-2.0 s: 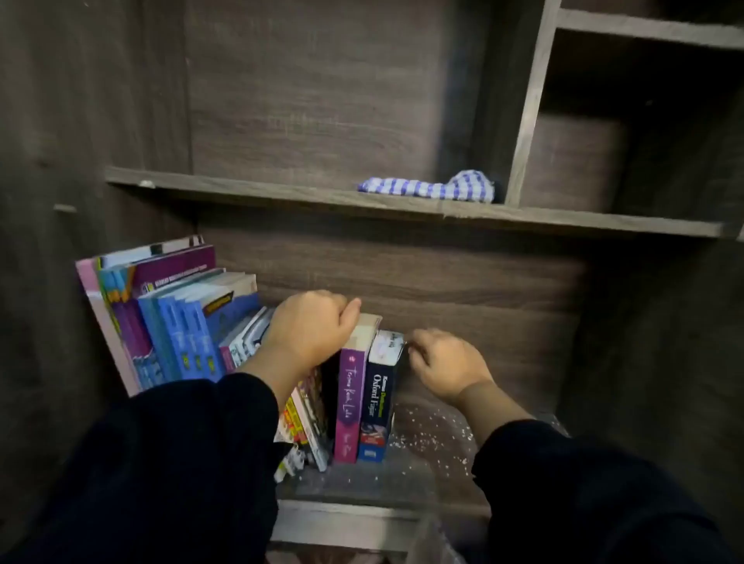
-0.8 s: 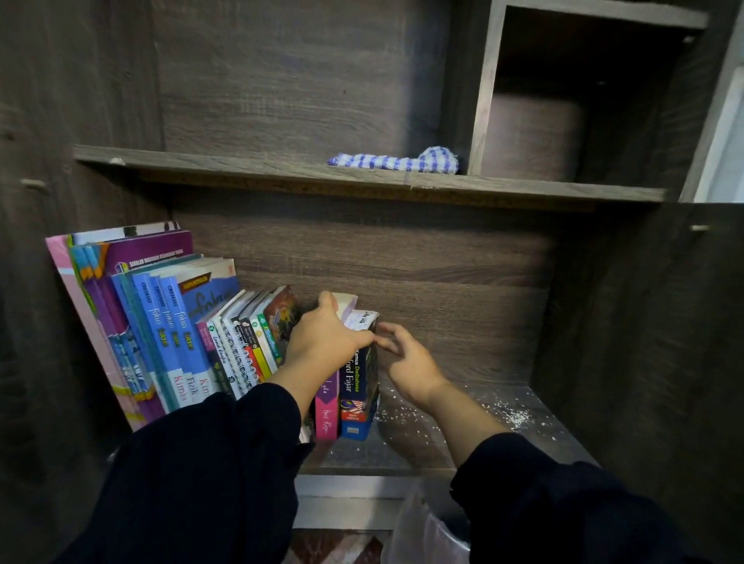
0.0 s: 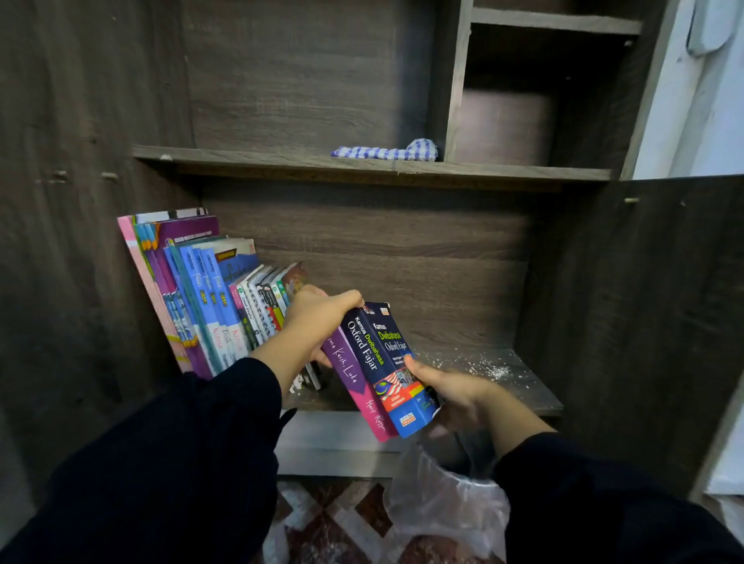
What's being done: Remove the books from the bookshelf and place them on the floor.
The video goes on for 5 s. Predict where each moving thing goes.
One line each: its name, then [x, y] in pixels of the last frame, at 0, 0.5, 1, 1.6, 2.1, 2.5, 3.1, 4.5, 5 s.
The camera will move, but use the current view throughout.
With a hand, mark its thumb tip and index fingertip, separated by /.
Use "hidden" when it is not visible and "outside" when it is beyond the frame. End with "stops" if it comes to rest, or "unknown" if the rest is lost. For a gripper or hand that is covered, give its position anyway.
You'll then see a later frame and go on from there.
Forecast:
pink and purple novel: [355, 378] [360, 477] [329, 540] [326, 490] [361, 493] [377, 536] [349, 490] stops
dark blue Oxford dictionary: [389, 367] [413, 465] [404, 546] [381, 563] outside stops
bunch of Newsflash comic books: [286, 297] [286, 297] [286, 297] [286, 297] [286, 297] [286, 297] [286, 297] [312, 330] [350, 368]
left hand: [366, 301]/[337, 301] [348, 389]/[334, 384] [333, 455]/[325, 448] [330, 442]/[314, 437] [338, 433]/[329, 444] [338, 462]/[333, 463] [286, 366]/[294, 366] [310, 301]/[285, 292] [306, 325]/[307, 334]
right hand: [399, 361]/[397, 395] [424, 466]/[431, 502] [409, 533]/[425, 545] [396, 548]/[400, 555] [385, 505]/[378, 512] [401, 536]/[410, 552] [357, 399]/[349, 398] [315, 375]/[315, 344] [372, 353]/[362, 379]

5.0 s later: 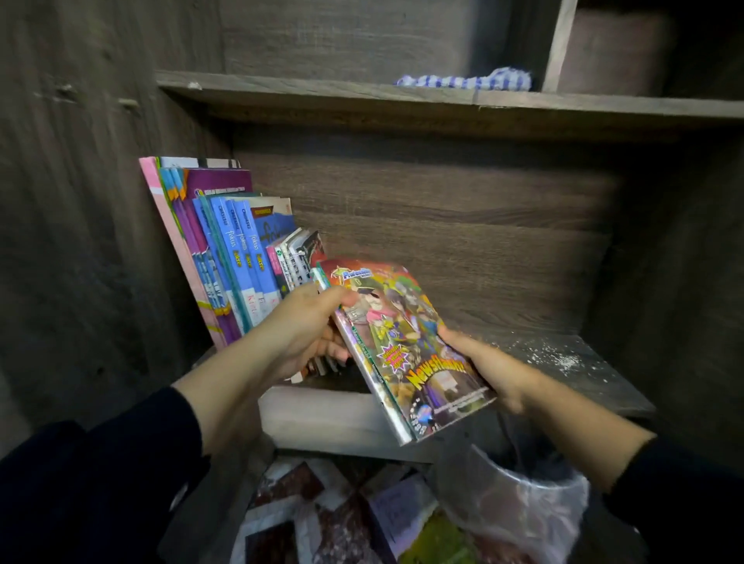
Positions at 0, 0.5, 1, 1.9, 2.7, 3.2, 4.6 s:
bunch of Newsflash comic books: [403, 349] [420, 495] [428, 524] [417, 517] stops
Cerita Hantu book and spiral notebooks bunch: [298, 262] [298, 262] [298, 262] [298, 262] [315, 294] [336, 301] [406, 503]
left hand: [357, 296]/[359, 306] [362, 451]/[360, 475] [364, 456]/[362, 473] [356, 433]/[357, 436] [298, 294]/[295, 300] [335, 274]/[293, 268] [367, 439]/[361, 443]
right hand: [433, 333]/[419, 363] [456, 474]/[450, 492] [454, 506]/[448, 513] [415, 462]/[413, 465] [317, 350]/[332, 330] [363, 351]/[358, 345] [459, 487]/[465, 507]

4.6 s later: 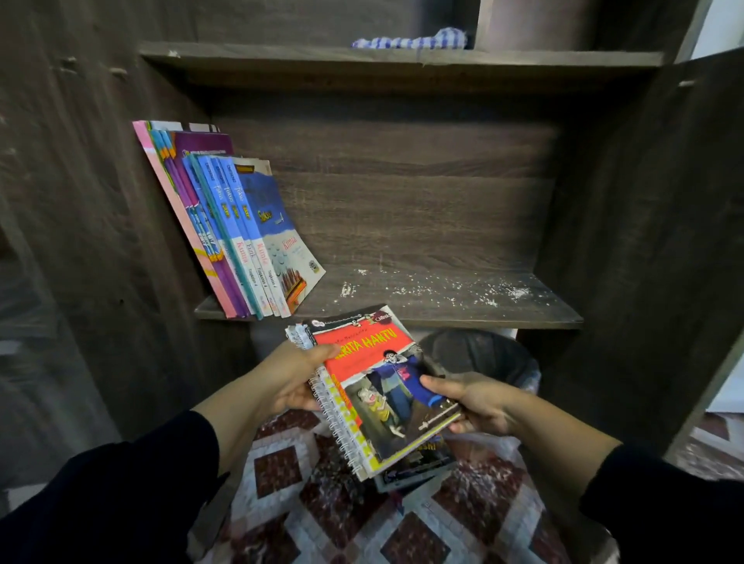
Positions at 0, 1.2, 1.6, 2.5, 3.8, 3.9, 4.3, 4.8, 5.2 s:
Cerita Hantu book and spiral notebooks bunch: [374, 387] [400, 429] stops
blue Kimia and Fizik textbooks: [267, 238] [267, 238] [267, 238] [278, 244] [321, 237] [325, 250] [334, 329] [308, 422] [304, 465]
left hand: [343, 346]/[340, 353] [362, 375]/[377, 391] [365, 374]/[367, 391] [231, 225]/[231, 220] [282, 202]/[270, 200] [277, 215]/[271, 216] [262, 303]/[263, 300] [229, 431]/[237, 430] [246, 449]/[249, 454]
right hand: [418, 380]/[423, 394] [433, 423]/[431, 425] [422, 416]/[421, 418] [262, 294]/[275, 279] [378, 252]/[346, 254] [378, 257]/[353, 262] [372, 324]/[365, 336] [353, 427]/[345, 437] [329, 460]/[335, 471]

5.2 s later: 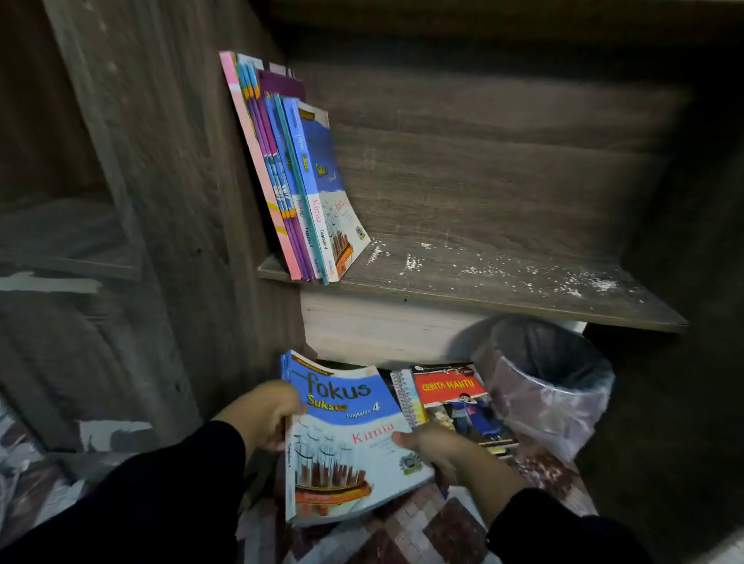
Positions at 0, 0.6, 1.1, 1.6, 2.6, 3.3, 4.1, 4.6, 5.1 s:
blue Kimia and Fizik textbooks: [349, 436] [347, 440] [347, 445] [354, 492] stops
blue Kimia textbook with teal book: [325, 195] [325, 195] [325, 195] [325, 195] [334, 190] [369, 275] [358, 419] [344, 409] [342, 419]
left hand: [303, 415]/[306, 421] [313, 413]/[322, 409] [331, 387]/[336, 380] [296, 237]/[306, 239] [338, 191]/[313, 171] [340, 262]/[342, 253] [299, 420]/[300, 409] [301, 406]/[307, 398] [301, 412]/[313, 392]
right hand: [386, 438]/[390, 449] [383, 435]/[385, 444] [380, 408]/[378, 407] [374, 276]/[369, 273] [359, 256]/[342, 292] [436, 292]/[424, 293] [416, 454]/[406, 450] [383, 436]/[385, 433] [379, 440]/[385, 433]

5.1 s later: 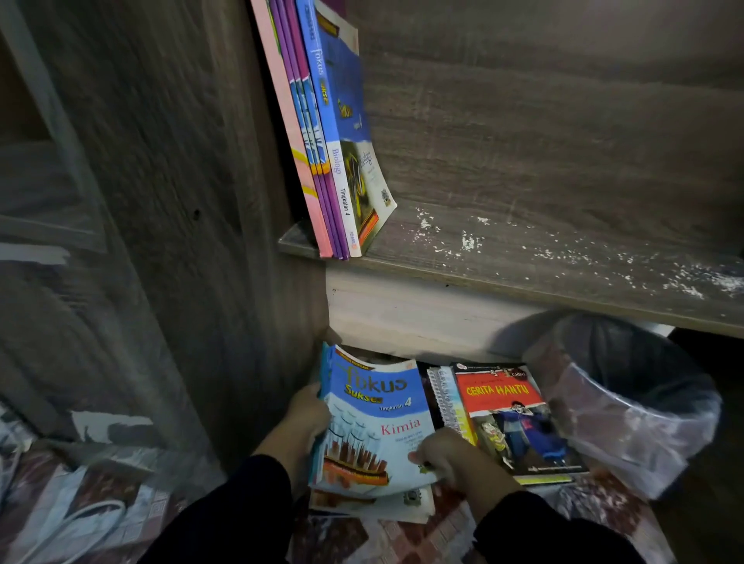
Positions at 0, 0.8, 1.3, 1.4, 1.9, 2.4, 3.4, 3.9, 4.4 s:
blue Kimia textbook with teal book: [372, 424] [371, 397] stops
blue Biologi textbook: [349, 137] [349, 137] [349, 137] [352, 126] [366, 145] [400, 137] [442, 459] [404, 453] [404, 439]
purple Buku Nota notebook: [319, 128] [319, 128] [319, 128] [306, 82] [338, 102] [342, 91] [337, 365] [331, 373] [305, 380]
left hand: [324, 413]/[338, 389] [325, 177]/[331, 171] [321, 126]/[310, 126] [326, 124]/[313, 122] [358, 138]/[329, 108] [378, 76]/[346, 50] [362, 443]/[339, 406] [329, 384]/[329, 379] [276, 362]/[271, 341]
right hand: [415, 452]/[421, 442] [409, 280]/[403, 270] [337, 236]/[347, 226] [338, 238]/[345, 224] [376, 240]/[381, 245] [453, 210]/[426, 216] [517, 545]/[507, 548] [469, 509]/[459, 503] [449, 451]/[445, 435]

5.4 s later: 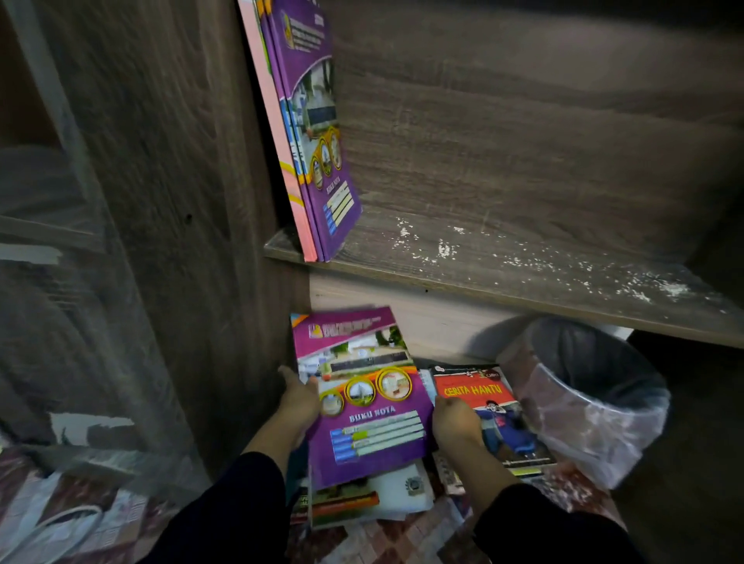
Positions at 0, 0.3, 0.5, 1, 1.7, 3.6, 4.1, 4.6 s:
purple Buku Nota notebook: [363, 393] [345, 427] stops
bunch of purple and pink notebooks: [309, 130] [309, 130] [309, 130] [306, 128] [359, 162] [361, 400] [355, 415] [369, 430]
left hand: [311, 374]/[283, 362] [288, 348]/[282, 343] [287, 263]/[291, 257] [323, 169]/[283, 165] [360, 187]/[335, 162] [291, 411]/[305, 403] unknown
right hand: [446, 402]/[442, 405] [444, 402]/[439, 413] [428, 357]/[416, 376] [333, 251]/[331, 240] [450, 244]/[418, 266] [432, 397]/[429, 421] [422, 430]/[422, 443] [485, 408]/[484, 409]

